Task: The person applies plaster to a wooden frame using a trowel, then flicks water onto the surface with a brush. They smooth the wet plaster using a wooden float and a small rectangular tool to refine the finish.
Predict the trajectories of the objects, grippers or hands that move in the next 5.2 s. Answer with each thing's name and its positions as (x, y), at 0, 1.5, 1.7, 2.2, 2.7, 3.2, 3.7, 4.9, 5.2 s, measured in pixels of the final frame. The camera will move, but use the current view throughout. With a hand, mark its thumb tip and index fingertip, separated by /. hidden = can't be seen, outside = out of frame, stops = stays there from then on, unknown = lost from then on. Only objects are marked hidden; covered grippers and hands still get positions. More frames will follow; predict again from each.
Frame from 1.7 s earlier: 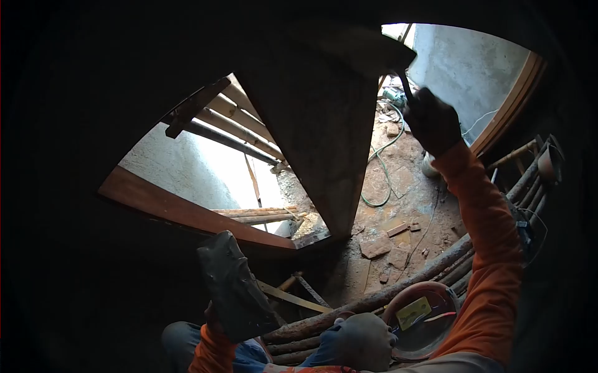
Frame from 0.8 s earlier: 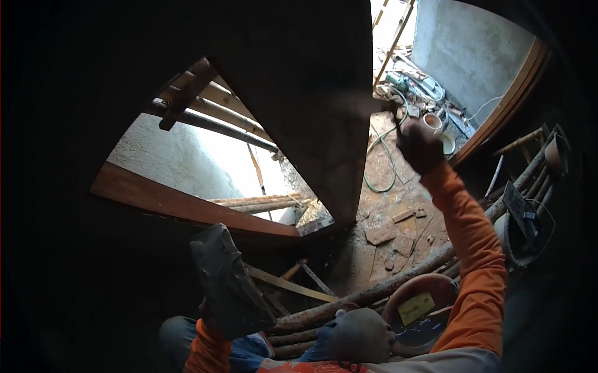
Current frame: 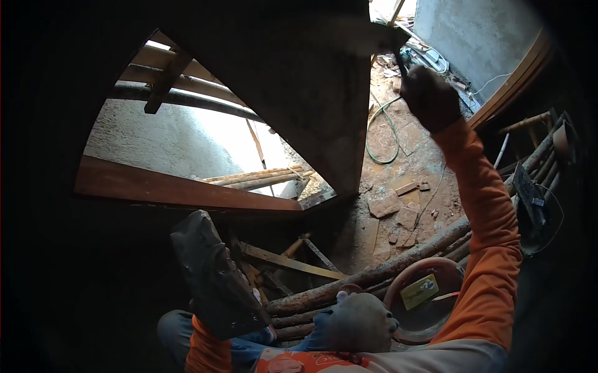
metal trowel with wooden handle: (376, 39) (353, 129) (366, 146) (368, 100) (372, 137) (549, 224) (526, 252) (525, 240) (525, 240)
rectangular plastering float: (215, 275) (214, 279) (216, 282) (214, 269) (190, 273) (180, 253) (180, 253) (172, 250) (165, 257)
left hand: (192, 284)/(212, 247) (193, 278)/(212, 251) (196, 275)/(213, 256) (188, 281)/(212, 250) (168, 280)/(188, 245) (184, 249)/(173, 222) (179, 234)/(165, 208) (178, 264)/(179, 232) (189, 272)/(172, 242)
right hand: (401, 80)/(414, 79) (378, 146)/(386, 143) (394, 157)/(399, 152) (395, 132)/(404, 130) (412, 153)/(419, 147) (538, 230)/(533, 237) (534, 255)/(526, 256) (487, 294)/(482, 299) (432, 288)/(432, 295)

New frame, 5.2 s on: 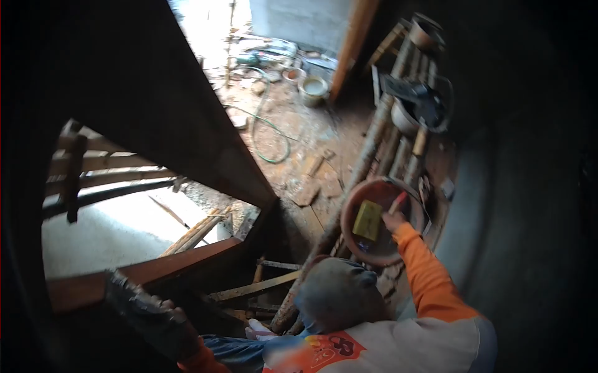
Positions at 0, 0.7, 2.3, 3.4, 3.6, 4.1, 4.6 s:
rectangular plastering float: (145, 312) (148, 323) (146, 327) (144, 319) (144, 315) (145, 315) (143, 322)
red-handled brush: (397, 204) (179, 52) (352, 164) (398, 204) (393, 213) (131, 38) (356, 106)
left hand: (170, 314)/(142, 294) (153, 340)/(137, 313) (147, 345)/(135, 315) (142, 340)/(133, 306) (141, 339)/(132, 304) (142, 340)/(134, 305) (136, 339)/(131, 307)
right hand: (380, 210)/(387, 216) (186, 25)/(178, 15) (355, 154)/(361, 150) (391, 196)/(396, 192) (393, 206)/(397, 203) (132, 20)/(145, 11) (350, 92)/(354, 66)

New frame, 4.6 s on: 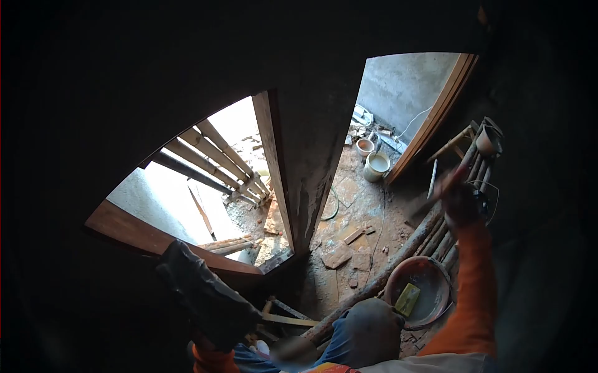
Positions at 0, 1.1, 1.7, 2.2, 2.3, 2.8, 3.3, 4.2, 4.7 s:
rectangular plastering float: (207, 295) (213, 294) (249, 277) (275, 275) (265, 258) (346, 199) (373, 184) (321, 156) (349, 181)
red-handled brush: (437, 196) (329, 177) (416, 288) hidden hidden hidden hidden hidden hidden
left hand: (187, 307)/(201, 276) (183, 291)/(210, 266) (228, 292)/(249, 270) (238, 293)/(271, 268) (246, 283)/(267, 260) (358, 225)/(347, 197) (294, 317)/(292, 294) (231, 342)/(224, 315) (231, 343)/(222, 315)
right hand: (438, 185)/(446, 168) (339, 171)/(339, 169) (414, 283)/(424, 262) (290, 247)/(270, 242) (305, 256)/(294, 244) (367, 222)/(352, 208) (388, 186)/(376, 176) (334, 143)/(323, 139) (363, 178)/(354, 177)

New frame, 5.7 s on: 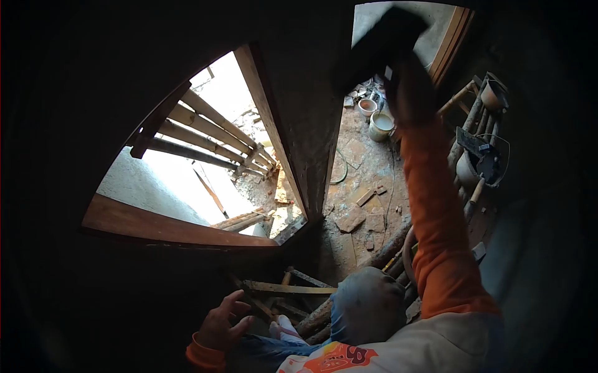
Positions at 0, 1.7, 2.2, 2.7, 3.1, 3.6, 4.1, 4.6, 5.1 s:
rectangular plastering float: (379, 49) (339, 75) (330, 159) hidden (331, 126) outside (314, 155) (314, 172) (318, 146)
left hand: (251, 319)/(241, 290) (250, 318)/(242, 291) (252, 323)/(241, 295) (246, 321)/(235, 293) (244, 325)/(233, 297) (246, 323)/(235, 295) (246, 330)/(235, 302) (248, 324)/(236, 298) (252, 321)/(243, 292)
right hand: (383, 59)/(385, 48) (349, 74)/(354, 57) (338, 146)/(329, 146) unknown

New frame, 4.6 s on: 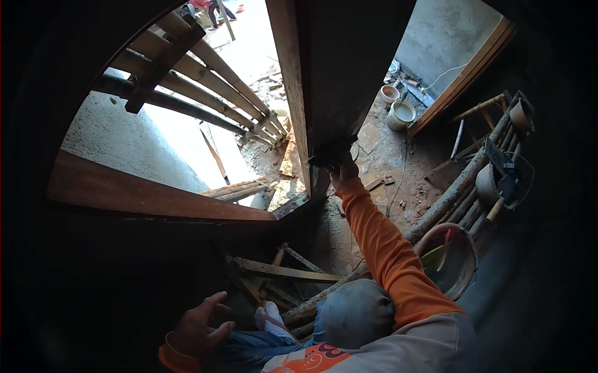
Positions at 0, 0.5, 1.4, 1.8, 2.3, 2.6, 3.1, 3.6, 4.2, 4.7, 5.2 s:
rectangular plastering float: (332, 152) (346, 124) outside (347, 125) (346, 139) (381, 76) (360, 132) (397, 15) (365, 124) (325, 207) (428, 224)
left hand: (233, 326)/(223, 294) (239, 323)/(232, 289) (241, 316)/(233, 284) (239, 324)/(228, 293) (242, 327)/(231, 295) (245, 326)/(237, 292) (241, 327)/(232, 294) (239, 326)/(231, 293) (239, 330)/(232, 298) (277, 314)/(277, 292) (426, 246)/(432, 235)
right hand: (342, 148)/(337, 146) outside (474, 3)/outside (339, 135)/(352, 125) (362, 135)/(353, 133) (405, 71)/(392, 64) (380, 126)/(375, 120) (419, 17)/(403, 7) (365, 127)/(375, 116) (341, 207)/(337, 191) (441, 219)/(427, 204)

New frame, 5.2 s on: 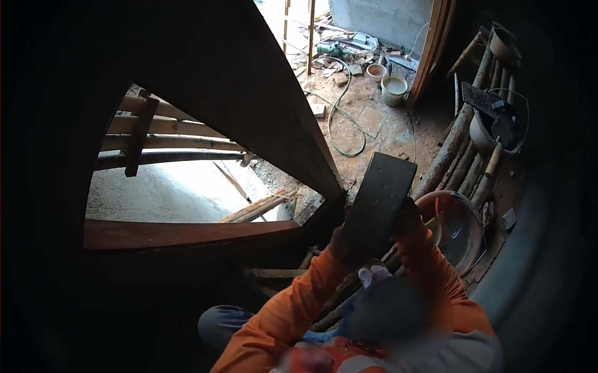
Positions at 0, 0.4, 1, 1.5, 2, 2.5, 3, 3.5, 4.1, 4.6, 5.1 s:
metal trowel with wooden handle: (502, 136) (502, 136) (502, 136) (505, 139) (517, 130) (503, 135) (511, 133) (511, 141) (506, 122) (505, 132) (493, 140)
rectangular plastering float: (378, 203) (377, 199) (359, 184) (335, 189) (340, 193) (349, 197) (389, 163) (462, 128) (459, 119) (416, 130) (364, 179)
left hand: (372, 229)/(384, 214) (354, 207)/(371, 203) (350, 187)/(359, 182) (327, 197)/(334, 192) (332, 198)/(343, 192) (352, 209)/(355, 200) (392, 181)/(393, 174) (459, 136)/(460, 131) (453, 125)/(459, 119) (402, 136)/(419, 132) (343, 192)/(367, 179)
right hand: (400, 194)/(378, 182) (431, 185)/(426, 180) (494, 160)/(503, 165) (499, 149)/(498, 156) (529, 150)/(532, 145) (509, 152)/(512, 144) (525, 146)/(526, 138) (525, 164)/(525, 160) (516, 182)/(521, 158) (515, 159)/(517, 150) (386, 172)/(367, 168)

